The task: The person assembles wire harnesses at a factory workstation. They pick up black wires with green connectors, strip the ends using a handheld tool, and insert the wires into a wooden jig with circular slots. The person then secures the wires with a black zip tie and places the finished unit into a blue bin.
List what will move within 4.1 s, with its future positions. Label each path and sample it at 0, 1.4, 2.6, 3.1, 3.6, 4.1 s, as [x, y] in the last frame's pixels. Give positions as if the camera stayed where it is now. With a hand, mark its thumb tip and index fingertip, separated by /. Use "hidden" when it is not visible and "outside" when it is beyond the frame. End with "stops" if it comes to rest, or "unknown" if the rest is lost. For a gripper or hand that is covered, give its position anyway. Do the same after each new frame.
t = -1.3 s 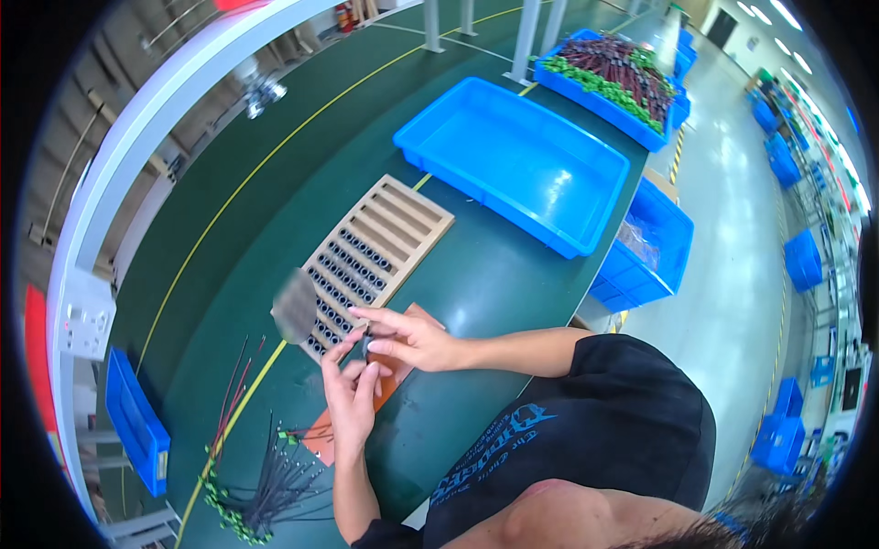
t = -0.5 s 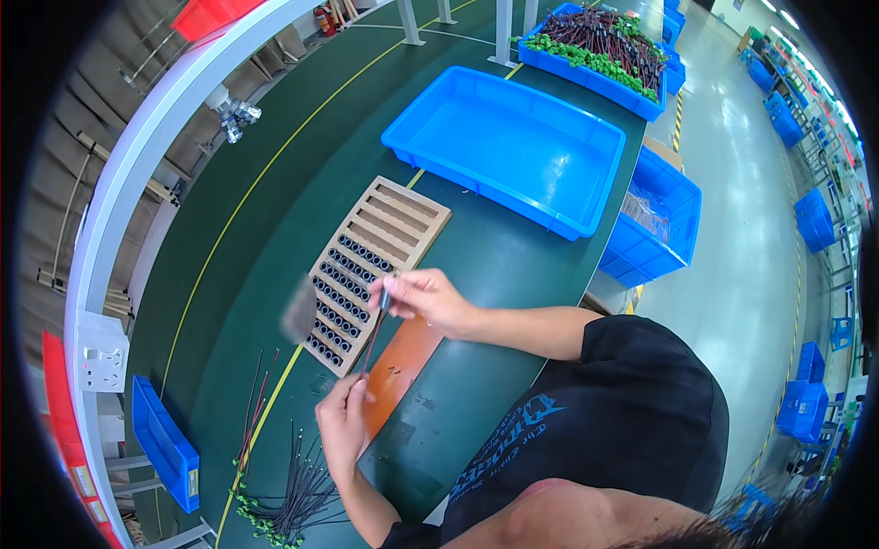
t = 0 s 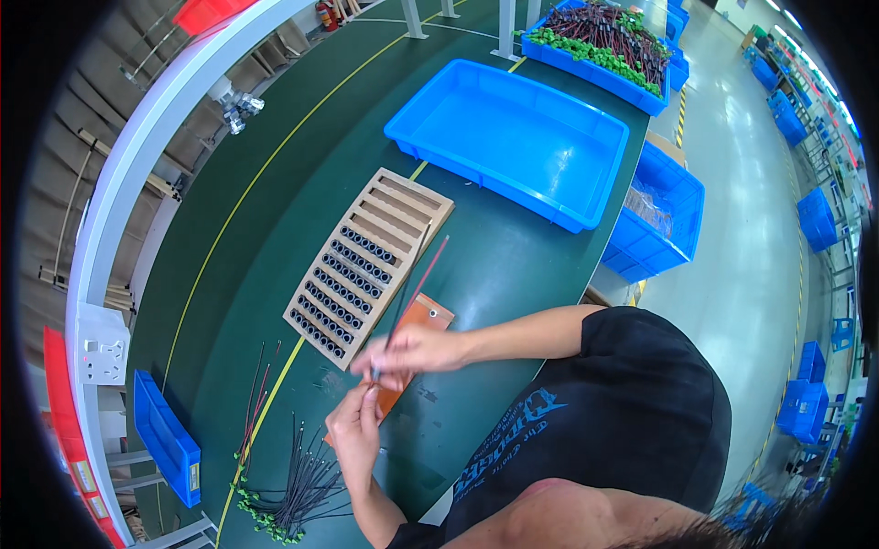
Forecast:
red and black wire pair with green connectors: [394, 329] [386, 361] [392, 372] stops
black ferrite ring: [376, 371] [365, 392] [373, 399] stops
left hand: [372, 389]/[375, 387] [334, 438]/[330, 430] [346, 433]/[341, 425] [350, 435]/[336, 432] [358, 443]/[346, 437] [358, 440]/[348, 434]
right hand: [375, 361]/[361, 376] [364, 380]/[353, 389] [372, 388]/[365, 397] stops

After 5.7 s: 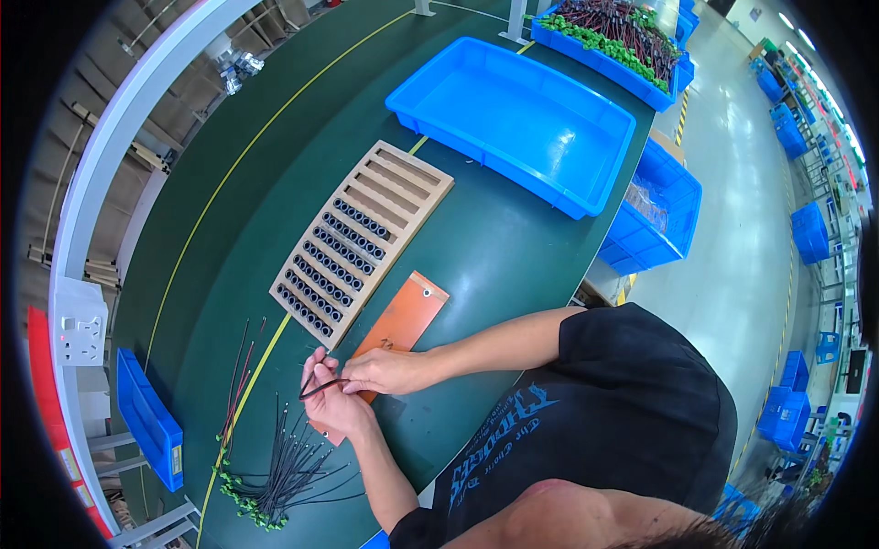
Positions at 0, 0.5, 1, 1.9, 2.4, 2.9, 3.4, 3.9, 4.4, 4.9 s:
red and black wire pair with green connectors: [327, 386] [358, 364] [358, 338] [366, 350] [382, 347] [383, 341] [367, 352] [373, 342] [381, 360] [383, 359]
black ferrite ring: hidden [364, 349] [372, 337] [371, 339] [378, 335] [377, 338] [372, 350] [372, 346] [380, 359] hidden
left hand: [316, 367]/[311, 354] [337, 357]/[331, 351] [356, 351]/[349, 347] [362, 360]/[355, 361] [380, 360]/[369, 358] [376, 351]/[371, 353] [378, 358]/[369, 367] [379, 356]/[367, 361] [374, 350]/[374, 346] [379, 344]/[382, 339]
right hand: [350, 393]/[346, 385] [369, 351]/[363, 343] [376, 330]/[378, 324] [375, 329]/[380, 322] [377, 324]/[385, 315] [382, 329]/[386, 317] [387, 343]/[368, 333] [380, 295]/[385, 292] [384, 333]/[378, 330] [381, 328]/[378, 329]

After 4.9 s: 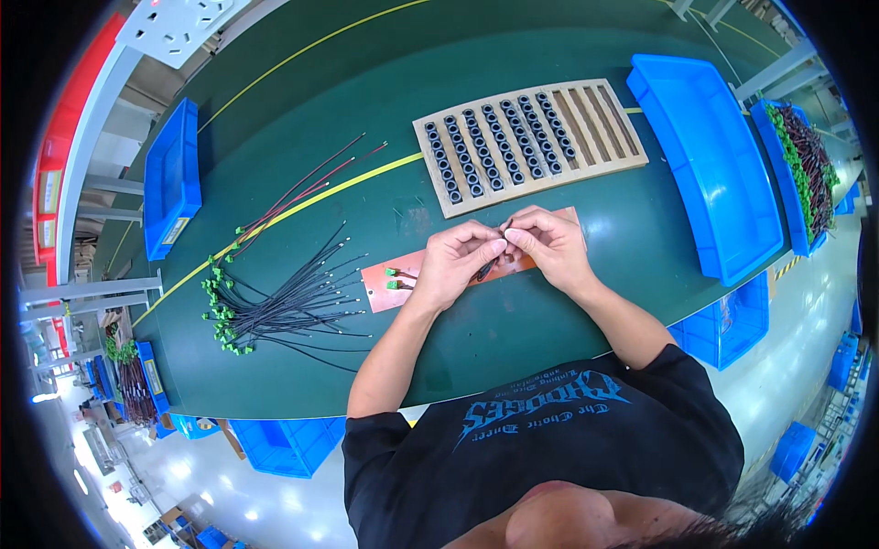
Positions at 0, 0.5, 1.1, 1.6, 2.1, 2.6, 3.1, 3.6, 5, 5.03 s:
left hand: [497, 244]/[501, 242] [499, 246]/[502, 243] [496, 249]/[501, 246] [480, 269]/[482, 253] [484, 268]/[485, 261] [493, 268]/[482, 263] [493, 267]/[481, 249] [489, 264]/[486, 246] [498, 262]/[486, 251] [498, 261]/[487, 248]
right hand: [512, 233]/[506, 231] [513, 230]/[509, 231] [506, 236]/[506, 234] [512, 229]/[511, 231] [523, 242]/[526, 240] [522, 240]/[532, 242] [544, 223]/[556, 231] stops

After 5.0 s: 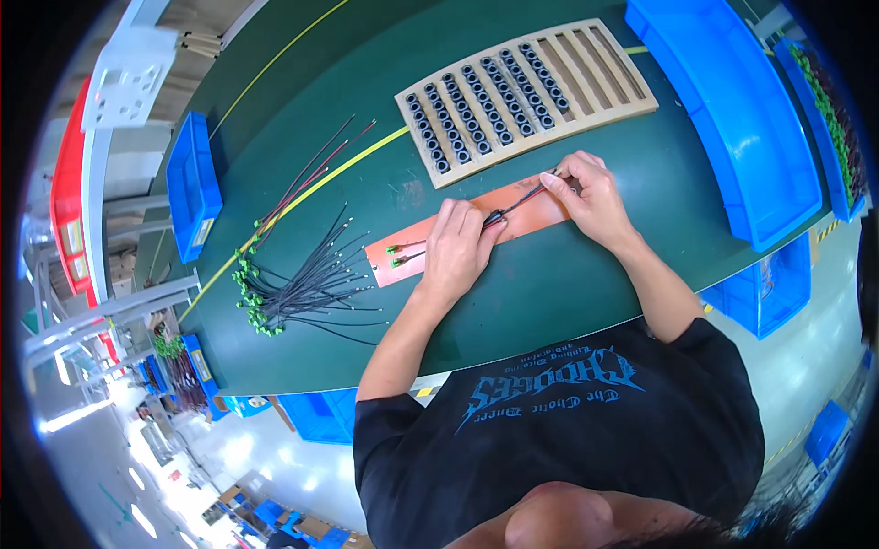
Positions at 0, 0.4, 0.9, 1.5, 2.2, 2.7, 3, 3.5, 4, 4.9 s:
red and black wire pair with green connectors: [493, 220] [468, 234] [456, 236] [465, 219] [501, 255] [527, 253] [511, 248] [512, 251] [507, 250] [501, 256]
black ferrite ring: [493, 218] [483, 225] [476, 221] [467, 217] [502, 255] [527, 256] [512, 253] [514, 256] [510, 251] [505, 255]
left hand: [500, 227]/[486, 215] [449, 206]/[445, 184] [455, 210]/[455, 193] [478, 222]/[485, 207] [513, 257]/[523, 236] [526, 263]/[542, 253] [512, 259]/[528, 240] [519, 263]/[531, 243] [528, 256]/[529, 234] [516, 255]/[531, 241]
right hand: [545, 181]/[560, 186] [500, 227]/[501, 188] [499, 233]/[498, 223] [513, 193]/[496, 178] [503, 201]/[486, 201] [529, 170]/[514, 191] [517, 177]/[508, 180] [526, 168]/[519, 182] [516, 186]/[508, 180] [521, 185]/[526, 180]

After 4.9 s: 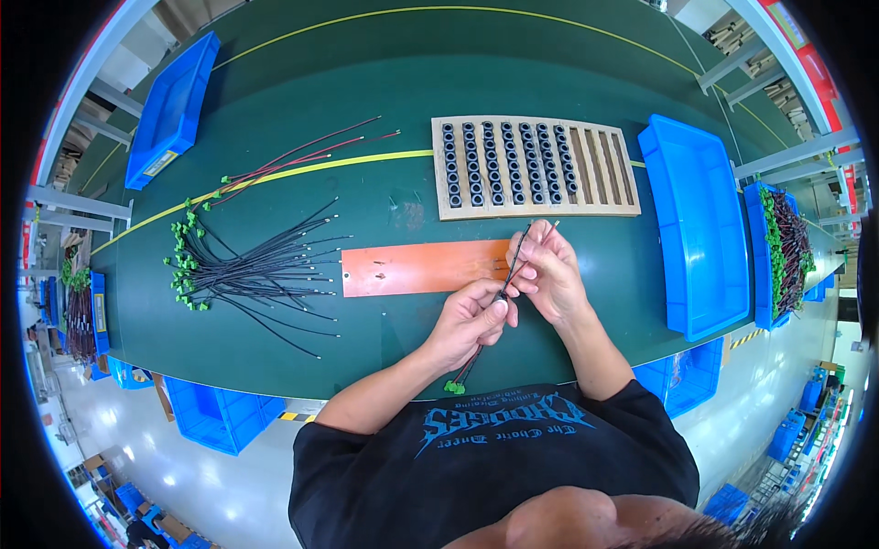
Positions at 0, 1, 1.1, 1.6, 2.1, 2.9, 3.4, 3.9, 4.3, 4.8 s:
red and black wire pair with green connectors: [499, 298] [493, 301] [511, 306] [504, 292] [508, 291] [706, 251] [710, 295] [720, 293] stops
black ferrite ring: [499, 298] [491, 296] [507, 307] [492, 300] [497, 296] [713, 254] [713, 269] [712, 290] stops
red and black wire pair with green connectors: [291, 162] [291, 162] [291, 162] [291, 162] [291, 162] [293, 152] [235, 211] [247, 228] [252, 266] [226, 251]
left hand: [501, 301]/[513, 293] [484, 283]/[509, 303] [491, 290]/[514, 310] [495, 302]/[511, 296] [499, 298]/[517, 302] [321, 132]/[334, 117] [268, 216]/[271, 207] [278, 237]/[277, 232] [285, 296]/[289, 286] [255, 258]/[255, 251]
right hand: [527, 242]/[531, 239] [525, 249]/[507, 271] [524, 244]/[507, 267] [522, 232]/[500, 241] [531, 237]/[512, 247] [728, 255]/[720, 252] [706, 270]/[709, 260] [568, 183]/[578, 171] stops

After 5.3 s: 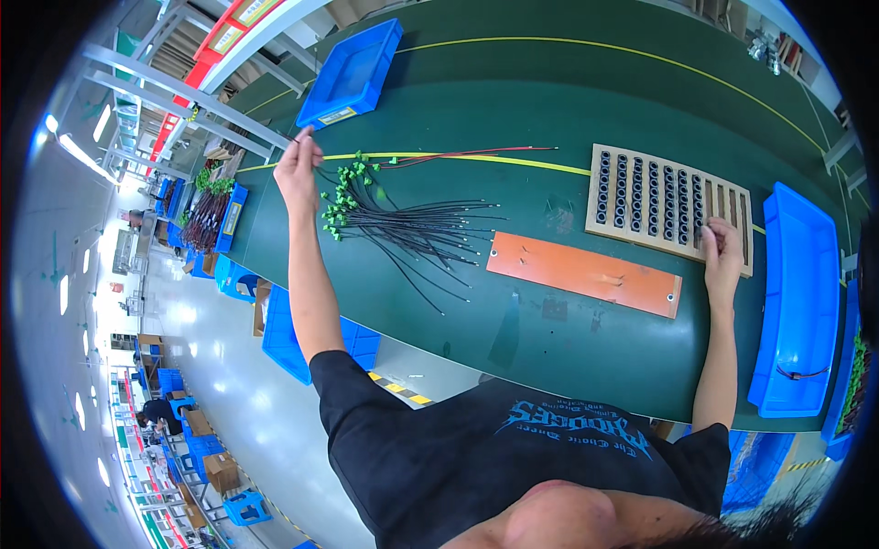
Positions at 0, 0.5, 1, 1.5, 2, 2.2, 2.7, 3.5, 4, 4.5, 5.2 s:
red and black wire pair with green connectors: [316, 154] [545, 242] [602, 278] [604, 272] [597, 265] [600, 267] [628, 258] [628, 279] [611, 272] stops
black ferrite ring: [716, 236] [721, 252] [715, 277] [716, 275] [702, 270] [696, 273] [709, 268] [605, 276] [584, 264] stops
left hand: [307, 138]/[318, 132] [578, 251]/[572, 248] [640, 298]/[625, 299] [646, 285]/[639, 289] [643, 277]/[634, 284] [643, 281]/[633, 285] [604, 262]/[608, 248] [539, 288]/[548, 271] [515, 257]/[523, 239] [516, 256]/[524, 230] [508, 269]/[514, 255]
right hand: [707, 230]/[711, 228] [729, 250]/[706, 239] [710, 277]/[687, 264] [704, 278]/[692, 258] [696, 277]/[689, 256] [690, 277]/[685, 256] [704, 270]/[690, 254] [604, 281]/[592, 274] [592, 271]/[580, 264] [590, 272]/[578, 262] [584, 274]/[574, 265]

